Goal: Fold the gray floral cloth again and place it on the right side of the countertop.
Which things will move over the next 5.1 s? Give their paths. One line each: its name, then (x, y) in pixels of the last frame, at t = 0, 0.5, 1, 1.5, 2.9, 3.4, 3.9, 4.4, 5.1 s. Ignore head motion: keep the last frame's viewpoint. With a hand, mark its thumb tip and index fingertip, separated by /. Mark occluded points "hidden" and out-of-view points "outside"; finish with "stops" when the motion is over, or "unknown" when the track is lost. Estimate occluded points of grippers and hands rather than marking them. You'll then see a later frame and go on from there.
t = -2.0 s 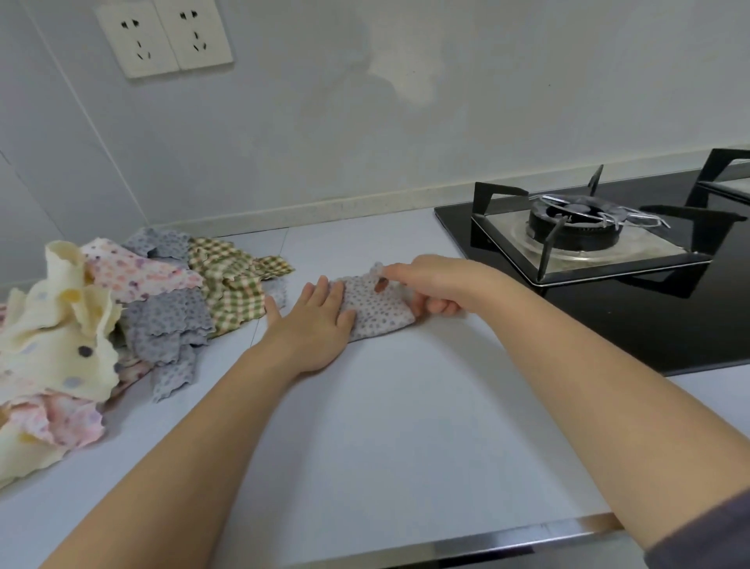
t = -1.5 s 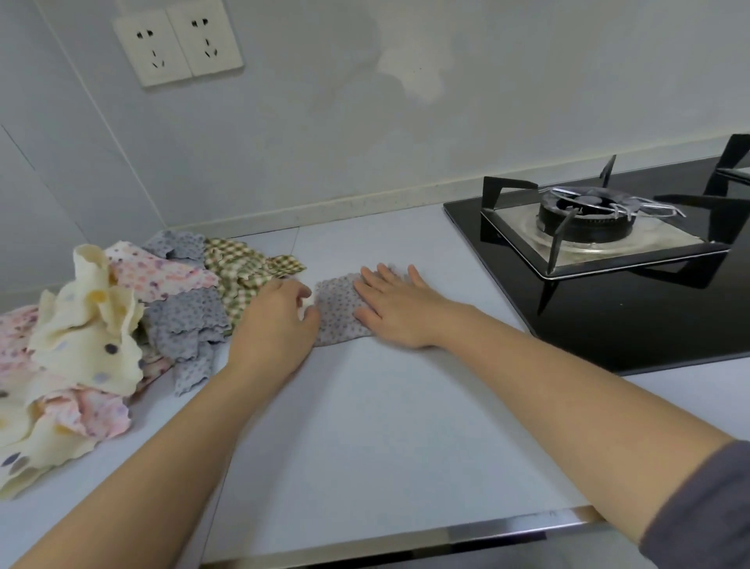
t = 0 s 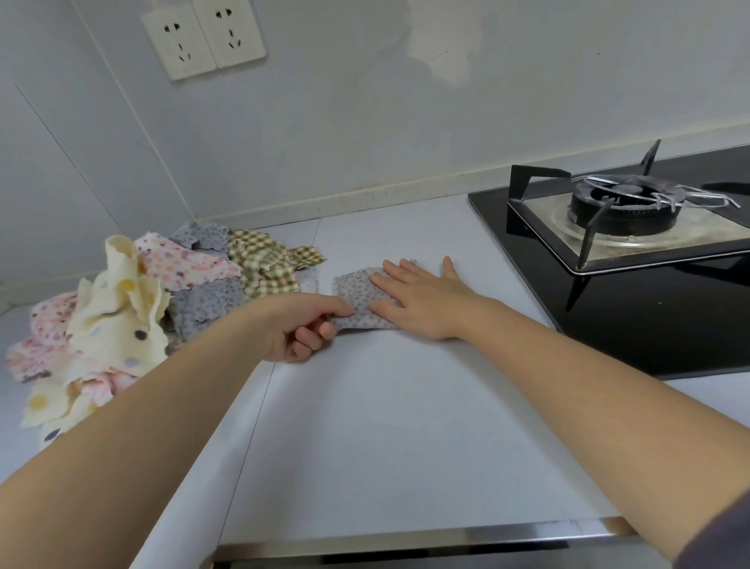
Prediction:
gray floral cloth: (373, 298) (377, 298) (384, 297) (380, 282) outside outside outside outside outside
left hand: (353, 316)/(334, 320) (364, 331)/(360, 331) (375, 322)/(370, 315) (370, 290)/(362, 283) outside outside unknown
right hand: (372, 303)/(372, 269) (404, 296)/(388, 269) (412, 291)/(385, 258) (405, 279)/(399, 285) outside outside outside outside outside

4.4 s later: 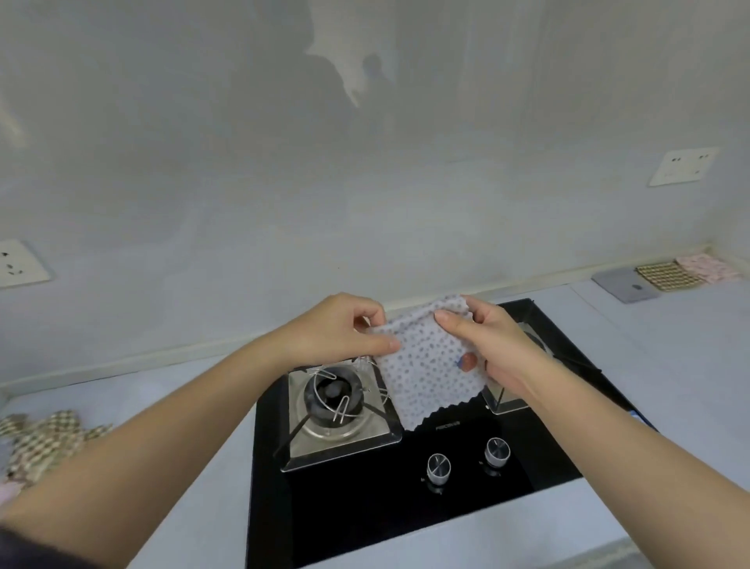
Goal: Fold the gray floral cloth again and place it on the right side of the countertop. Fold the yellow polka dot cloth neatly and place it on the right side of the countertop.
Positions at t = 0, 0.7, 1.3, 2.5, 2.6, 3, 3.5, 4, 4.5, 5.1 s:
gray floral cloth: (428, 361) (590, 316) (711, 307) (621, 288) (623, 288) (619, 292) (623, 286) (635, 285) (635, 285) hidden
left hand: (400, 344)/(378, 346) (562, 276)/(561, 305) (680, 270)/(688, 290) (604, 269)/(599, 276) (602, 270)/(599, 275) (624, 288)/(613, 287) (627, 286)/(606, 273) (660, 343)/(646, 334) (610, 494)/(597, 469) (267, 535)/(266, 511)
right hand: (432, 316)/(428, 314) (616, 272)/(626, 295) (733, 279)/(721, 307) (634, 272)/(629, 272) (636, 271)/(632, 267) (637, 309)/(622, 289) (636, 282)/(624, 271) (674, 325)/(659, 305) (662, 445)/(628, 409) (336, 452)/(313, 440)

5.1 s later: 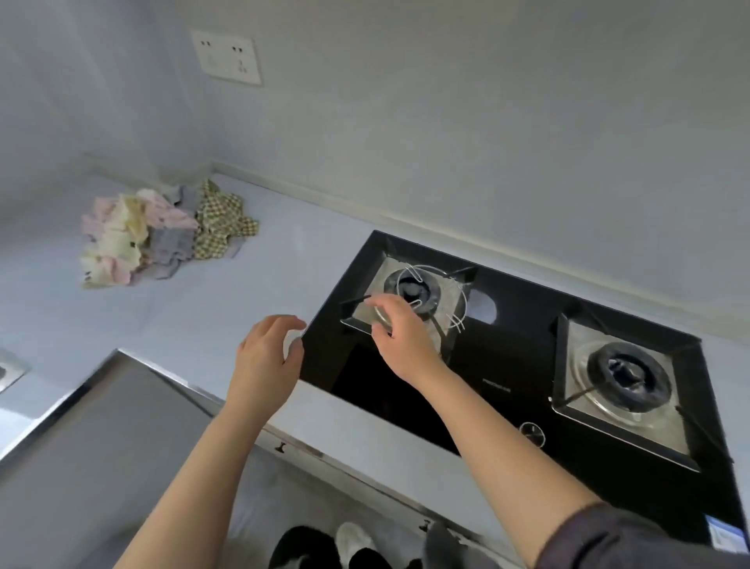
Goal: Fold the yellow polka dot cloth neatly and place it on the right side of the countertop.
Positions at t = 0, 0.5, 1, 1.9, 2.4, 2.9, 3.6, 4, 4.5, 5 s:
yellow polka dot cloth: (124, 229) (124, 229) (123, 224) (175, 286) (201, 296) (213, 300) (205, 251) (226, 306) (213, 313) (250, 290)
left hand: (295, 337)/(304, 324) (171, 265)/(180, 255) (132, 226)/(126, 207) (142, 248)/(150, 246) (188, 295)/(195, 277) (210, 300)/(218, 284) (175, 231)/(166, 244) (177, 308)/(167, 311) (180, 288)/(168, 298) (209, 257)/(215, 253)
right hand: (375, 323)/(364, 301) (232, 251)/(227, 239) (184, 240)/(181, 228) (222, 271)/(211, 266) (232, 265)/(218, 262) (229, 273)/(215, 270) (264, 253)/(247, 242) (276, 334)/(265, 324) (261, 318)/(268, 334) (298, 281)/(295, 288)

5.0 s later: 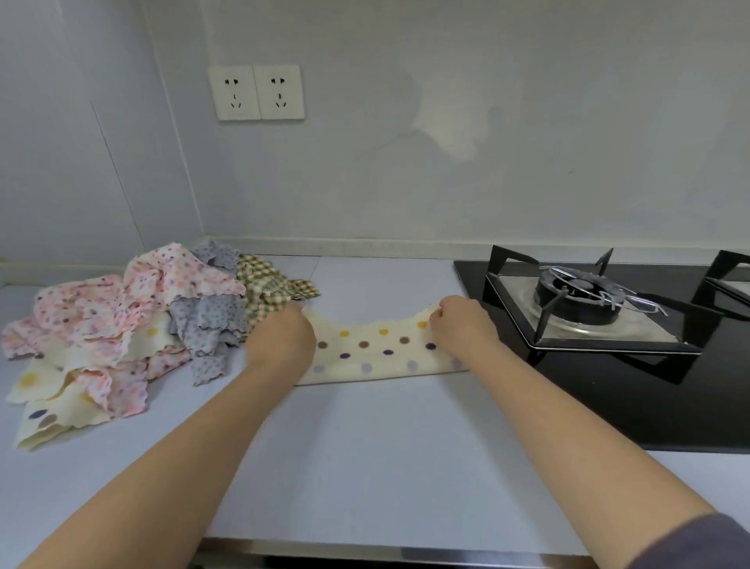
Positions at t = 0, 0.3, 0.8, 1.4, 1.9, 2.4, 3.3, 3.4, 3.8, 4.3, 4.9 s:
yellow polka dot cloth: (375, 350) (373, 352) (373, 350) (387, 358) (383, 344) (377, 334) (381, 359) (383, 361) (383, 329) (381, 332) (378, 334)
left hand: (291, 319)/(290, 317) (289, 327)/(289, 318) (354, 352)/(343, 326) (322, 350)/(327, 354) (361, 370)/(354, 372) (311, 369)/(348, 338) (333, 382)/(369, 351) (331, 385)/(373, 351) (348, 314)/(341, 342) (335, 320)/(333, 326) (372, 336)/(367, 307)
right hand: (446, 312)/(445, 324) (443, 321)/(444, 315) (385, 350)/(393, 326) (399, 344)/(384, 333) (438, 350)/(386, 326) (397, 351)/(401, 367) (411, 385)/(385, 341) (417, 386)/(390, 344) (420, 319)/(416, 339) (419, 314)/(422, 325) (386, 333)/(388, 308)

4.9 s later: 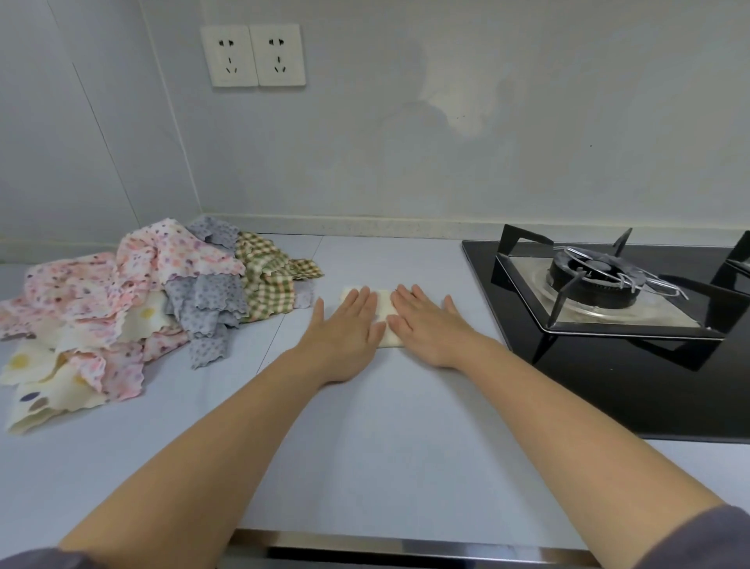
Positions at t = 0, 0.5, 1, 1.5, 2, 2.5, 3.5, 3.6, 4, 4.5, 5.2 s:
yellow polka dot cloth: (383, 317) (389, 320) (384, 314) (366, 297) (373, 300) (376, 299) (363, 317) (360, 319) (366, 308) (385, 288) outside
left hand: (378, 319)/(372, 289) (390, 345)/(383, 330) (368, 321)/(367, 311) (334, 296)/(345, 294) (338, 302)/(337, 299) (337, 298)/(350, 279) (326, 314)/(328, 306) (317, 317)/(326, 316) (337, 316)/(334, 306) (350, 236)/(353, 262) outside
right hand: (392, 315)/(394, 289) (410, 309)/(405, 311) (402, 313)/(390, 316) (399, 299)/(401, 304) (404, 287)/(405, 284) (400, 288)/(396, 283) (371, 304)/(373, 305) (373, 305)/(373, 306) (379, 297)/(385, 295) (403, 232)/(400, 242) outside

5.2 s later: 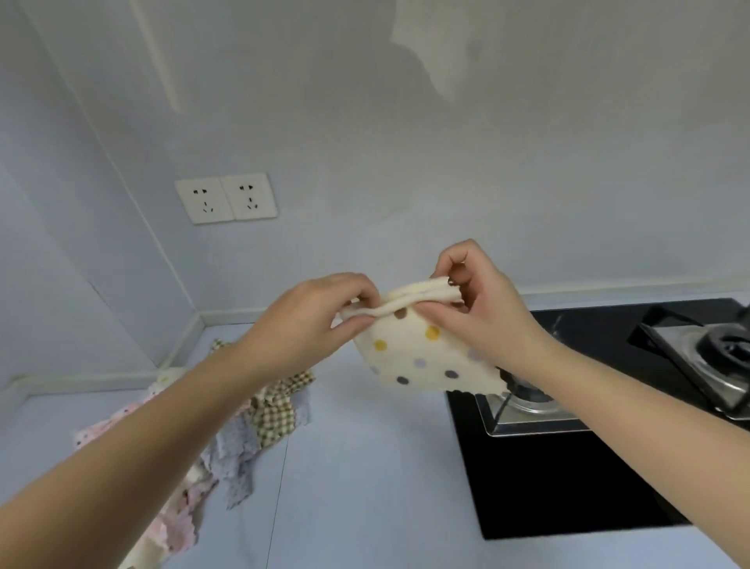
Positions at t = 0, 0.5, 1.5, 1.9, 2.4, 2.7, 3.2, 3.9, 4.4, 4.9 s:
yellow polka dot cloth: (416, 338) (444, 369) outside outside outside outside outside stops
left hand: (377, 316)/(379, 306) (382, 327)/(384, 323) outside outside outside outside outside outside outside outside
right hand: (416, 306)/(436, 282) (471, 344)/(486, 340) outside outside outside outside outside outside outside outside

